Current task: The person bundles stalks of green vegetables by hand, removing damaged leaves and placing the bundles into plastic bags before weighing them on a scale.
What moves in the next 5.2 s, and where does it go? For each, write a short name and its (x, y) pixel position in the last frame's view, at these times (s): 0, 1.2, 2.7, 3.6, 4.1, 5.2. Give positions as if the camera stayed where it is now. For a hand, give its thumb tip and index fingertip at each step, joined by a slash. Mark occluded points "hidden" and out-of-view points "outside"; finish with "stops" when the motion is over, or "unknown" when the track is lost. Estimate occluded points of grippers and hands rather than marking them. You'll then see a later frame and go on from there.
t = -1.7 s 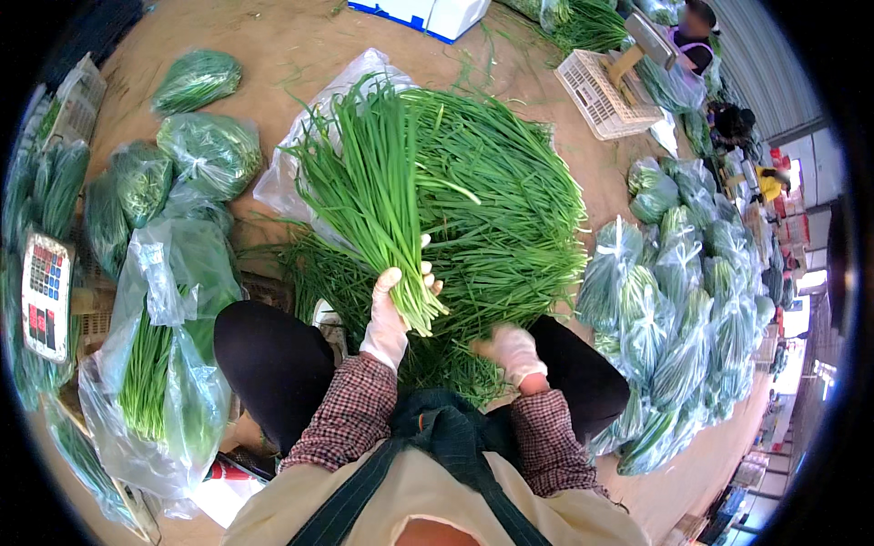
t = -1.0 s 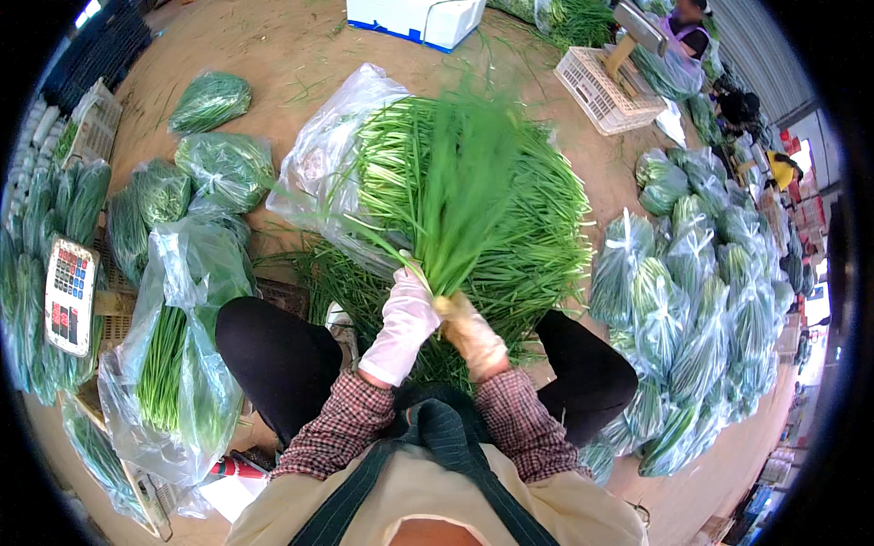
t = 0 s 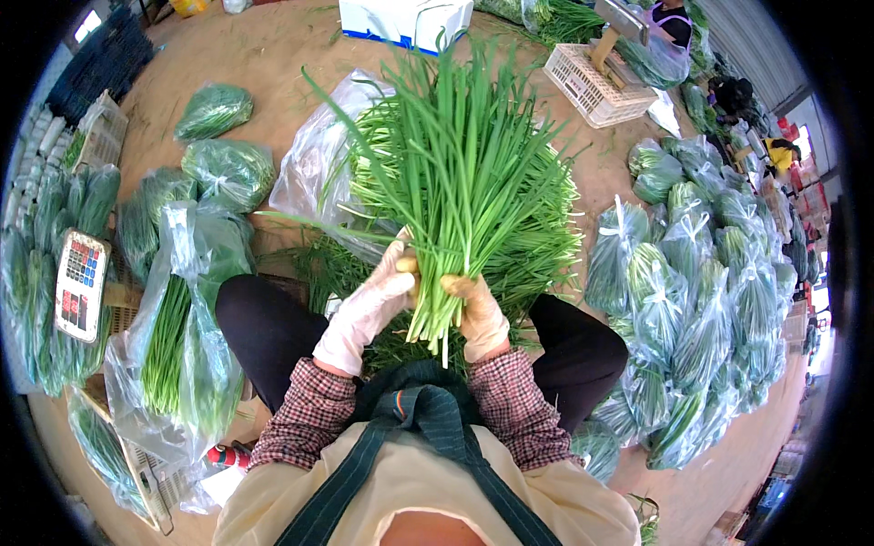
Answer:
bunch of green chives: (451, 198) (418, 210) (391, 166) (172, 347) (153, 369) (153, 369)
large open clear plastic bag of chives: (180, 341) (180, 341) (180, 341) (199, 360) (184, 338) (184, 338)
left hand: (407, 277)/(420, 236) (437, 293)/(426, 264) (371, 332)/(337, 274) (104, 407)/(91, 394) (208, 301)/(185, 269) (514, 329)/(521, 317)
right hand: (443, 283)/(424, 251) (453, 266)/(459, 252) (431, 215)/(412, 193) (208, 295)/(184, 285) (302, 352)/(282, 326) (559, 260)/(559, 247)

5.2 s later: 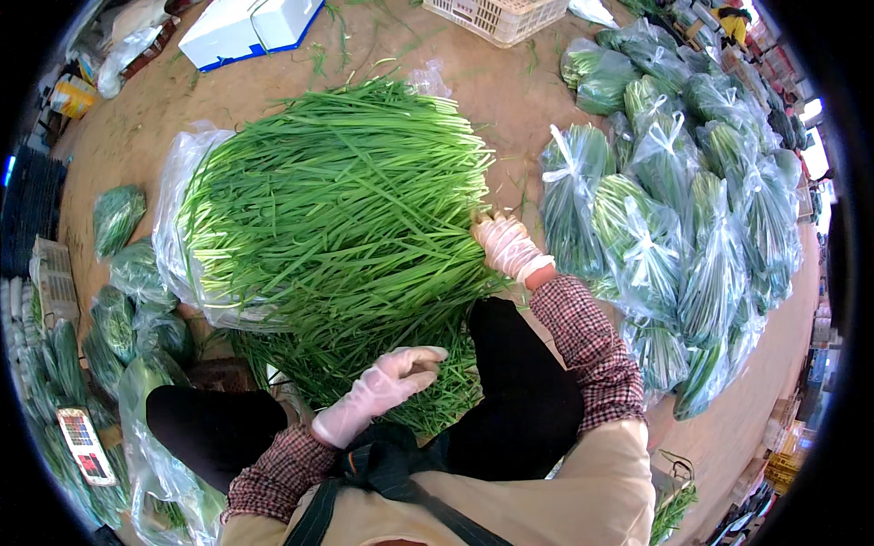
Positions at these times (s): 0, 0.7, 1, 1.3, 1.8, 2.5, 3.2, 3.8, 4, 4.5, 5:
bunch of green chives: (403, 259) (212, 278) (240, 278) (227, 275) (229, 276) (241, 280) (226, 298) (237, 285) (231, 293) (235, 290) (246, 290)
left hand: (433, 381)/(443, 357) (316, 389)/(418, 284) (276, 328)/(307, 288) (297, 319)/(313, 293) (292, 335)/(304, 300) (251, 327)/(292, 290) (251, 334)/(265, 306) (255, 323)/(276, 298) (244, 334)/(270, 300) (252, 333)/(271, 303) (256, 326)/(279, 302)
right hand: (490, 246)/(486, 229) (419, 367)/(411, 337) (319, 395)/(311, 348) (268, 344)/(262, 326) (253, 316)/(258, 307) (397, 429)/(389, 407) (255, 391)/(263, 386) (401, 529)/(411, 511) (339, 418)/(351, 357) (410, 521)/(407, 511) (369, 459)/(376, 437)

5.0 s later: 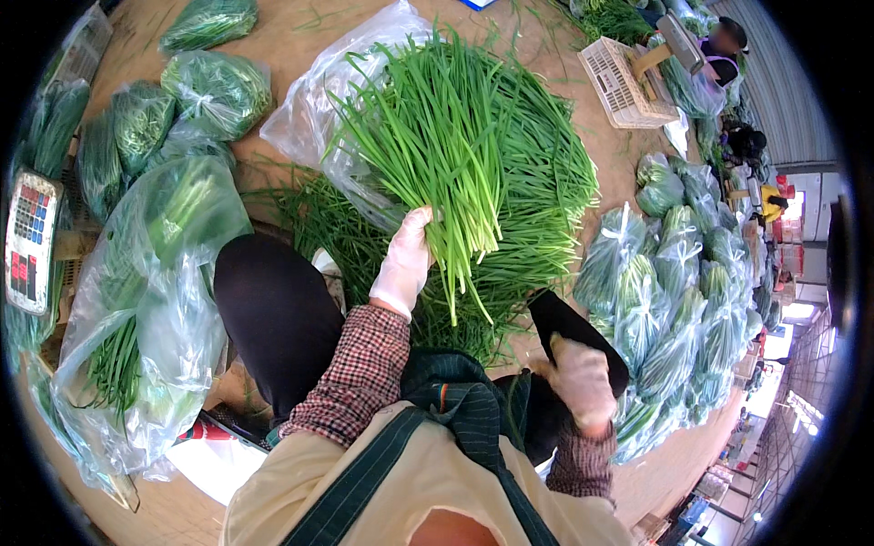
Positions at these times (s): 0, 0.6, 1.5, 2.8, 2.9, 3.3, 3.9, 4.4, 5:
bunch of green chives: (437, 171) (432, 160) (446, 167) (584, 189) (594, 188) (532, 177) (465, 185) (449, 184) (453, 194)
left hand: (433, 206)/(455, 200) (427, 191)/(455, 189) (394, 185)/(447, 173) (503, 323)/(524, 260) (503, 357)/(535, 293) (481, 308)/(447, 197) (469, 261)/(449, 220) (462, 274)/(466, 252) (454, 249)/(475, 255)
right hand: (537, 357)/(544, 340) (485, 205)/(485, 204) (494, 250)/(501, 257) (567, 286)/(494, 192) (569, 296)/(503, 198) (520, 285)/(471, 208) (472, 231)/(474, 214) (473, 221)/(480, 217) (530, 221)/(526, 216)

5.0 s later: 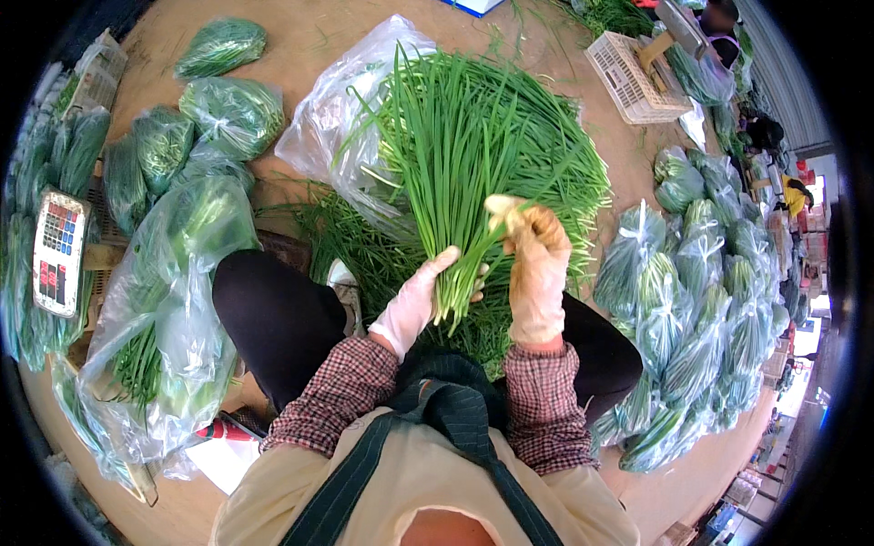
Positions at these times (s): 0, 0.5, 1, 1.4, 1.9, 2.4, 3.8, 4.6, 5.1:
bunch of green chives: (451, 198) (461, 190) (339, 212) hidden (151, 313) (136, 355) stops
bunch of green chives: hidden hidden hidden hidden hidden hidden (531, 233) (532, 284) (505, 160)
large open clear plastic bag of chives: (171, 317) (171, 317) (171, 317) (178, 293) (186, 314) (164, 319) stops
left hand: (454, 252)/(478, 257) (476, 260)/(474, 242) (321, 322)/(282, 273) (119, 309)/(111, 287) (88, 366)/(75, 349) (214, 327)/(227, 296) (586, 315)/(580, 314) (546, 291)/(541, 292) (481, 362)/(524, 227)
right hand: (518, 218)/(513, 214) (520, 329)/(521, 303) (380, 232)/(372, 140) (100, 442)/(76, 428) (169, 250)/(140, 235) (466, 262)/(465, 241) (600, 248)/(601, 247) (552, 245)/(552, 222) (535, 249)/(557, 216)

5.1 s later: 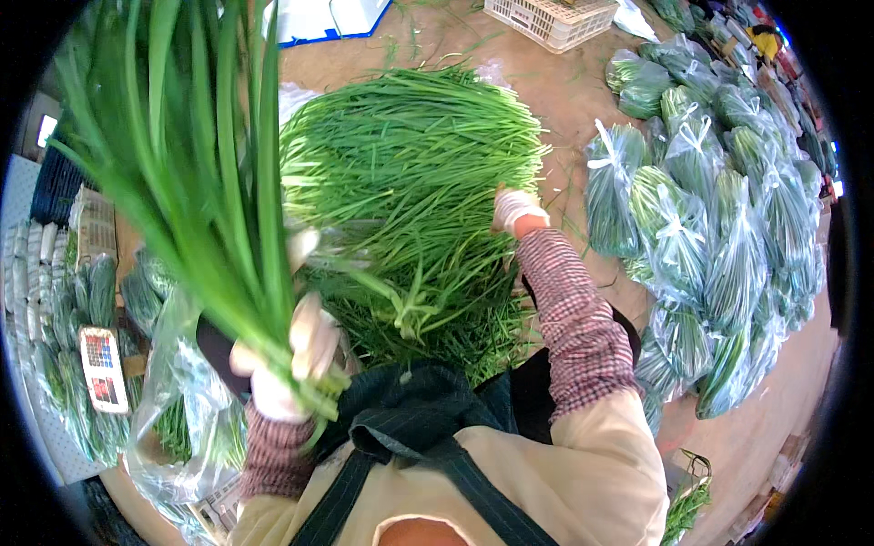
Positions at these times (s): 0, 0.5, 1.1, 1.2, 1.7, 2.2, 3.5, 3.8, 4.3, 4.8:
bunch of green chives: (212, 225) (296, 236) (330, 237) (329, 237) (325, 237) (317, 236) (308, 245) (303, 246) (318, 243) (304, 235)
left hand: (256, 370)/(306, 245) (281, 292)/(335, 242) (333, 284)/(367, 256) (329, 286)/(362, 258) (297, 282)/(355, 246) (297, 279)/(350, 238) (302, 282)/(339, 249) (297, 282)/(339, 241) (305, 268)/(352, 238) (296, 276)/(341, 236)
right hand: (486, 231)/(500, 186) (428, 319)/(432, 319) (378, 275)/(386, 233) (377, 295)/(380, 240) (370, 291)/(374, 283) (355, 297)/(342, 295) (330, 232)/(338, 211) (320, 122)/(320, 123) (345, 399)/(306, 330) (360, 293)/(351, 271)

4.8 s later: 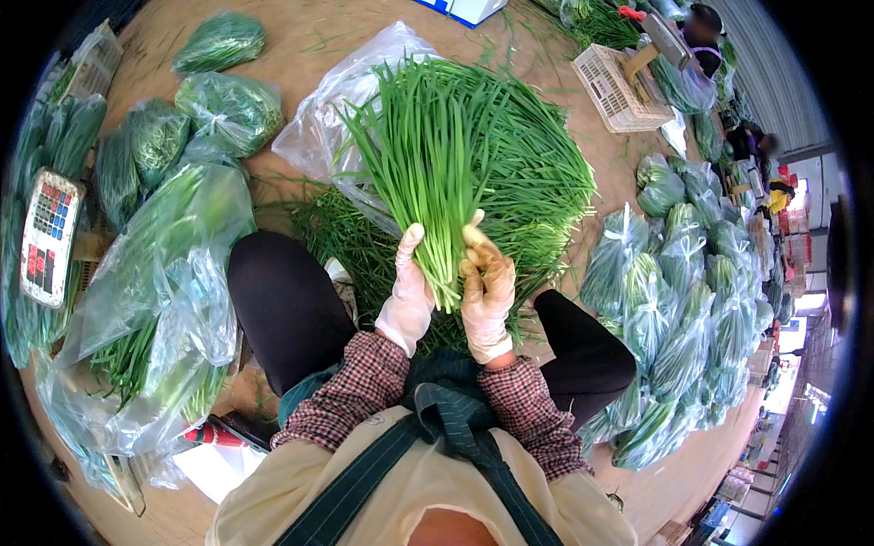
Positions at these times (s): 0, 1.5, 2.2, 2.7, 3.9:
bunch of green chives: (429, 184) (461, 189) (449, 195) (438, 190) (418, 193)
left hand: (409, 221)/(457, 203) (428, 239)/(413, 204) (402, 215)/(462, 207) (454, 233)/(466, 214) (422, 232)/(448, 213)
right hand: (466, 266)/(474, 242) (451, 261)/(434, 251) (492, 234)/(504, 242) (569, 286)/(570, 288) (518, 239)/(496, 234)

